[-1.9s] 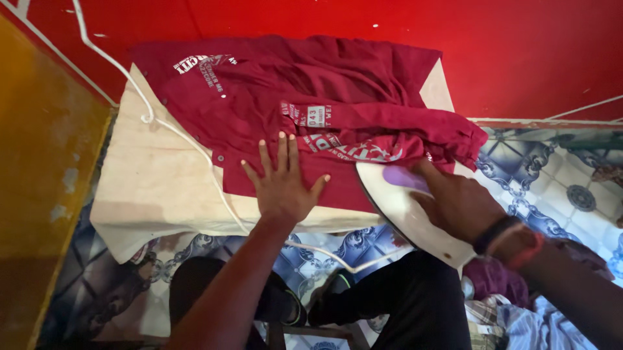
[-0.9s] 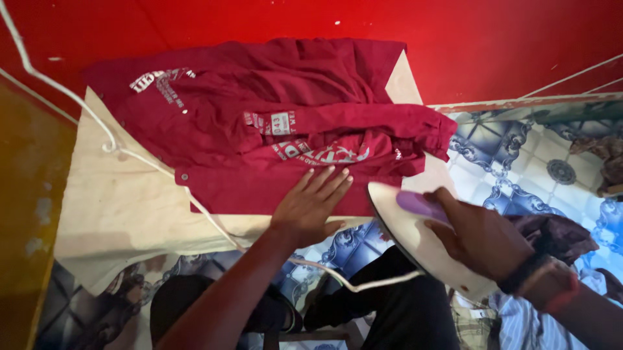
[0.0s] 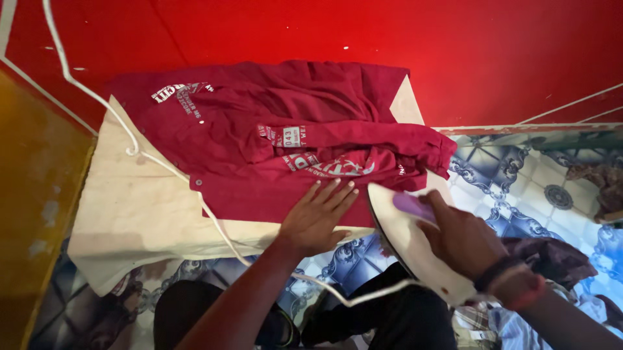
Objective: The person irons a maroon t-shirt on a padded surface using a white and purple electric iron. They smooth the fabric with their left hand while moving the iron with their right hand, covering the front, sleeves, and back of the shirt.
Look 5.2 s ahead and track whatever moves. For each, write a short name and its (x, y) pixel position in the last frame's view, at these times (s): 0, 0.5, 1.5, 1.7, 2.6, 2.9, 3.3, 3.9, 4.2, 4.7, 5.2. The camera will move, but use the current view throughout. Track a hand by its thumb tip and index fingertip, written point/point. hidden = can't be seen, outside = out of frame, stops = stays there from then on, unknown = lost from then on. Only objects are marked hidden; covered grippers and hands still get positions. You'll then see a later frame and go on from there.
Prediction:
white and purple electric iron: (419, 238) (383, 235) (335, 223) (308, 216) (251, 217) (282, 225) (258, 221) (362, 238) (351, 243) (388, 245) (412, 243)
left hand: (347, 236)/(355, 190) (307, 237)/(299, 181) (262, 219)/(207, 174) (262, 220)/(204, 173) (191, 177)/(183, 162) (181, 178)/(187, 165) (191, 178)/(197, 166) (229, 187)/(201, 164) (275, 214)/(246, 171) (312, 229)/(310, 196) (301, 153)/(288, 143)
right hand: (422, 225)/(426, 203) (382, 222)/(386, 198) (329, 212)/(328, 184) (302, 202)/(296, 173) (240, 206)/(233, 179) (276, 214)/(270, 189) (256, 210)/(249, 184) (359, 223)/(361, 195) (353, 231)/(353, 199) (393, 232)/(401, 201) (430, 244)/(441, 213)

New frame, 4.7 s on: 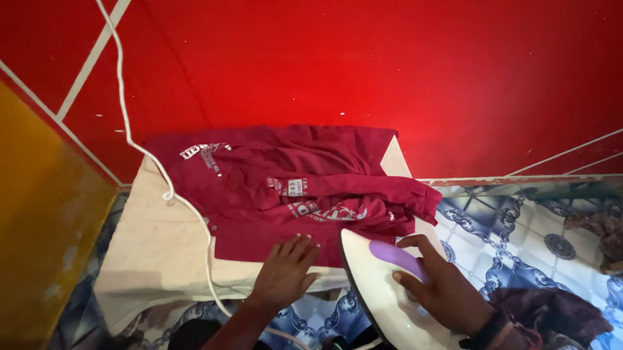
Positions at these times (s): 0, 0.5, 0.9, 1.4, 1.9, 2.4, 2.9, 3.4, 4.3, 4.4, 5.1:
white and purple electric iron: (389, 290) (413, 289) (391, 284) (399, 271) (408, 271) (417, 272) (421, 274) (425, 270) (409, 246) stops
maroon printed shirt: (288, 190) (297, 189) (293, 192) (289, 190) (290, 192) (295, 198) (301, 154) (284, 161) (281, 166) (283, 163) (277, 163)
left hand: (318, 276)/(316, 244) (309, 204)/(298, 195) (183, 194)/(161, 209) (273, 223)/(277, 213) (281, 248)/(267, 253) (313, 230)/(306, 215) (287, 134)/(275, 111) (306, 319)/(304, 312) (338, 254)/(334, 209) (336, 259)/(331, 212) (313, 215)/(308, 221)
right hand: (393, 275)/(399, 247) (430, 289)/(438, 260) (408, 283)/(415, 256) (414, 266)/(422, 246) (423, 260)/(431, 243) (435, 263)/(442, 247) (441, 271)/(449, 248) (450, 270)/(455, 247) (414, 226)/(422, 208) stops

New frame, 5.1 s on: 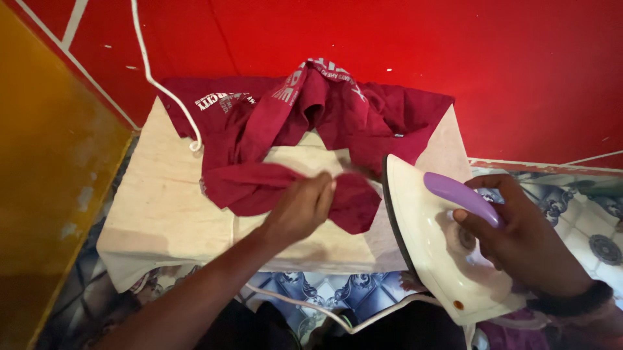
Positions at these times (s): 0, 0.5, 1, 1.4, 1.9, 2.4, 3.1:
white and purple electric iron: (448, 238) (455, 245) (440, 235) (411, 224) (410, 225) (393, 205) (382, 221)
left hand: (336, 189)/(330, 194) (351, 171)/(346, 160) (352, 217)/(341, 204) (340, 219)/(332, 223) (342, 267)/(337, 199) (339, 241)/(325, 184) (382, 203)/(382, 170)
right hand: (459, 217)/(467, 194) (468, 227)/(480, 203) (449, 214)/(455, 192) (409, 201)/(419, 180) (404, 201)/(414, 181) (420, 200)/(412, 179) (392, 235)/(400, 189)

